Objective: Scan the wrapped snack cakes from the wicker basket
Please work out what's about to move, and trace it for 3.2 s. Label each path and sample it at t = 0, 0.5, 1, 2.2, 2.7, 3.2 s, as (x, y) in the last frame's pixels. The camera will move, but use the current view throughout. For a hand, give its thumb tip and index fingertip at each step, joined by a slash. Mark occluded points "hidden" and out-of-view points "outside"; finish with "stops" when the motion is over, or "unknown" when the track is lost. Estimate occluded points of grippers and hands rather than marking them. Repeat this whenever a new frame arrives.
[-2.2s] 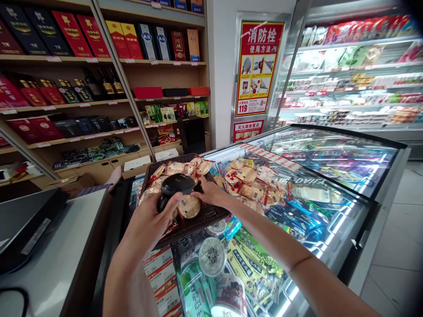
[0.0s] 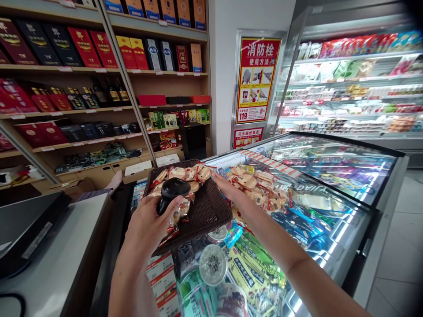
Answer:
black handheld barcode scanner: (173, 190) (174, 190) (180, 188) (156, 188) (165, 187) (191, 186)
wrapped round snack cake: hidden (209, 179) (211, 181) (255, 158) hidden hidden
wrapped round snack cake: hidden hidden hidden (197, 170) (198, 174) (220, 186)
left hand: (180, 196)/(170, 209) (180, 196)/(170, 209) (185, 198)/(177, 210) (163, 194)/(154, 211) (172, 191)/(164, 208) (197, 191)/(188, 204)

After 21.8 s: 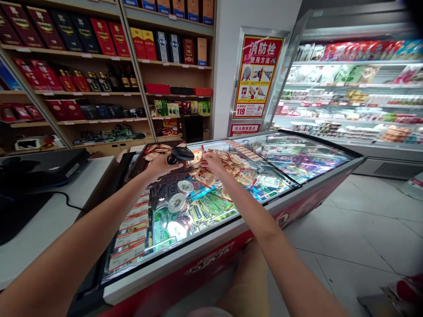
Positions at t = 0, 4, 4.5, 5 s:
black handheld barcode scanner: (180, 155) (104, 174) (139, 160) (177, 156)
wrapped round snack cake: hidden (152, 167) (173, 161) (199, 162)
left hand: (185, 166)/(177, 164) (114, 180)/(107, 186) (147, 168)/(139, 172) (183, 165)/(175, 165)
right hand: (203, 156)/(202, 159) (155, 163)/(158, 160) (181, 156)/(183, 157) (208, 157)/(207, 156)

